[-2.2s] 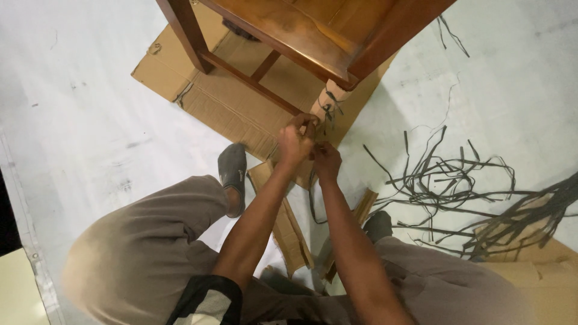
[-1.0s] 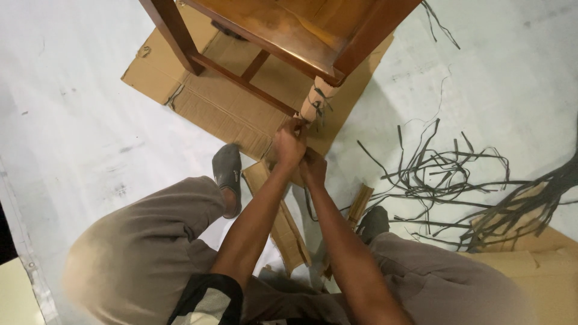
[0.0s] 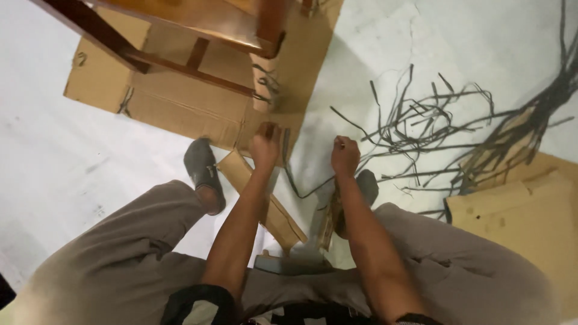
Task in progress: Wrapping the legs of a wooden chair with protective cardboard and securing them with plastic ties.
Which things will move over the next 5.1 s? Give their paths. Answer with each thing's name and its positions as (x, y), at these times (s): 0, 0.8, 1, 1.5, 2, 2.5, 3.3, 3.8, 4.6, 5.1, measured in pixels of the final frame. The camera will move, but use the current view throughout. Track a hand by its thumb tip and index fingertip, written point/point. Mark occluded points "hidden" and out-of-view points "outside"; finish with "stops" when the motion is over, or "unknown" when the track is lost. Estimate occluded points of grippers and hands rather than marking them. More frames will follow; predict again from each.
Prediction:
black plastic tie: (355, 125) (378, 118) (360, 123) (304, 138) (304, 132) (300, 118) (305, 114) (301, 116) (290, 126) (268, 114)
left hand: (279, 127)/(277, 128) (315, 162)/(314, 159) (319, 153)/(318, 152) (310, 141)/(310, 143) (273, 134)/(265, 144) (264, 110)/(263, 114) (267, 124)/(241, 107) (269, 123)/(243, 101) (265, 119)/(245, 112) (256, 118)/(248, 116)
right hand: (337, 141)/(337, 138) (382, 146)/(382, 141) (357, 136)/(361, 129) (309, 153)/(307, 151) (310, 135)/(311, 142) (304, 119)/(305, 124) (279, 95)/(274, 94) (265, 116)/(264, 103) (287, 100)/(285, 100) (284, 109)/(286, 103)

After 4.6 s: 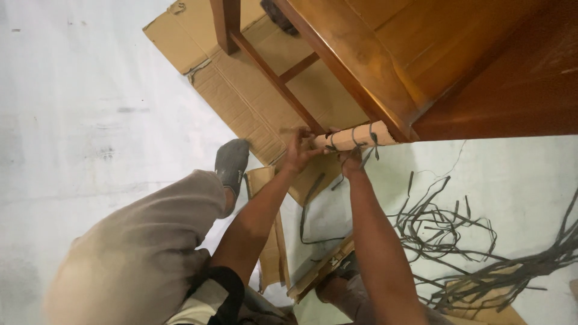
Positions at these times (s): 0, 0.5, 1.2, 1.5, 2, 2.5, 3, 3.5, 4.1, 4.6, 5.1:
black plastic tie: (341, 167) (332, 148) (321, 148) (322, 148) (325, 148) (328, 146) (331, 146) (329, 145) (325, 141) (327, 141) (329, 149)
left hand: (326, 150)/(311, 132) (325, 148)/(319, 143) (324, 148)/(322, 146) (322, 148)/(321, 151) (325, 151)/(322, 151) (327, 164)/(325, 159) (322, 159)/(330, 152) (315, 137)/(319, 141) (321, 140)/(322, 144) (321, 150)/(324, 146) (323, 153)/(321, 152)
right hand: (348, 141)/(346, 140) (343, 148)/(346, 144) (325, 153)/(326, 152) (323, 157)/(323, 156) (317, 163)/(317, 163) (326, 146)/(330, 147) (335, 154)/(332, 148) (332, 154)/(332, 153) (329, 149)/(333, 148) (329, 152)/(328, 149) (333, 158)/(333, 155)

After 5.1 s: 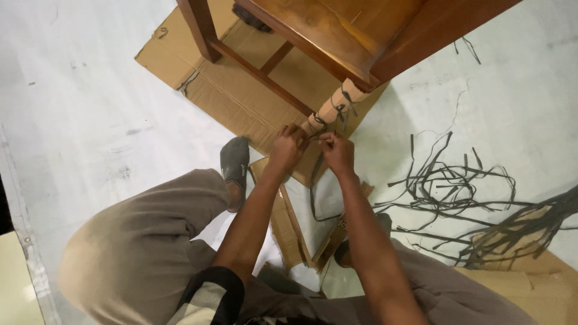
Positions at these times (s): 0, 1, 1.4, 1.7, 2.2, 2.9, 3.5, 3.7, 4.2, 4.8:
left hand: (309, 140)/(307, 139) (299, 136)/(297, 137) (299, 137)/(299, 137) (298, 132)/(297, 132) (308, 155)/(311, 148) (310, 133)/(311, 137) stops
right hand: (321, 142)/(321, 140) (333, 135)/(333, 140) (332, 137)/(335, 141) (332, 137)/(334, 136) (315, 140)/(319, 137) stops

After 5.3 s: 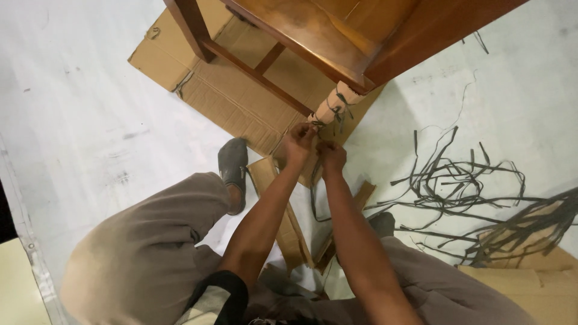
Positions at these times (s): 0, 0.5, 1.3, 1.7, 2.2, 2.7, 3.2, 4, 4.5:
black plastic tie: hidden hidden (420, 166) (420, 166) (420, 168) (395, 157) (328, 167) (353, 160) (355, 157)
left hand: (317, 129)/(315, 129) (318, 123)/(316, 124) (319, 155)/(325, 147) (332, 174)/(337, 169) (335, 179)/(341, 175) (336, 176)/(339, 170) (323, 168)/(323, 170) (327, 182)/(321, 181) (297, 156)/(298, 149)
right hand: (321, 143)/(321, 142) (317, 149)/(314, 150) (362, 177)/(360, 174) (389, 192)/(393, 185) (386, 186)/(393, 174) (374, 177)/(378, 165) (335, 177)/(333, 176) (363, 162)/(355, 160) (368, 143)/(359, 139)

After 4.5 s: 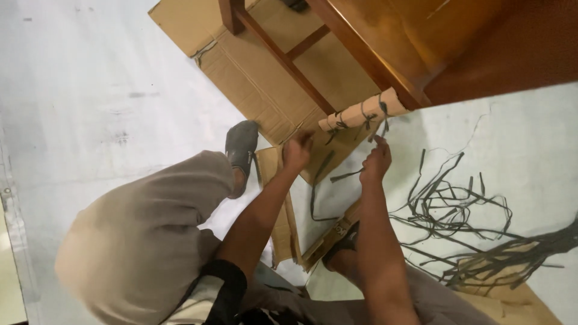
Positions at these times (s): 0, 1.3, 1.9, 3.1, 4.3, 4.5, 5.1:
black plastic tie: (369, 153) (329, 132) (325, 140) (318, 134) (318, 134) (318, 130) (318, 128)
left hand: (312, 140)/(313, 133) (313, 135)/(314, 131) (324, 139)/(317, 142) (310, 139)/(311, 139) (314, 135)/(311, 135) (316, 135)/(313, 134) (315, 121)/(314, 132)
right hand: (385, 142)/(376, 137) (341, 135)/(337, 138) (328, 155)/(324, 152) (324, 139)/(328, 131) (325, 138)/(322, 134) (324, 139)/(321, 134) (321, 135)/(323, 134)

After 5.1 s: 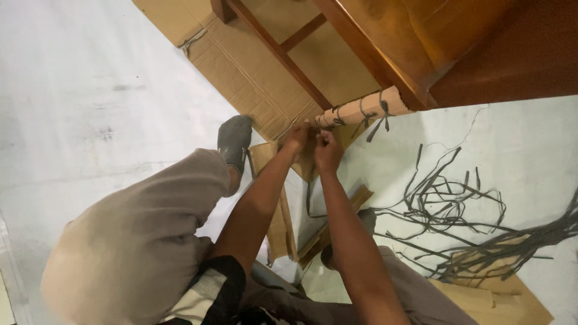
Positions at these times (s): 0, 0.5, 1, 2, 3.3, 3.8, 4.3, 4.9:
left hand: (312, 121)/(310, 130) (315, 119)/(314, 128) (305, 136)/(311, 134) (304, 125)/(306, 126) (308, 125)/(312, 136) (317, 131)/(317, 134) stops
right hand: (318, 135)/(320, 134) (317, 138)/(316, 135) (322, 142)/(321, 135) (339, 139)/(337, 139) (323, 142)/(324, 138) (322, 141)/(324, 138) (324, 137)/(326, 137) (322, 139)/(322, 133)

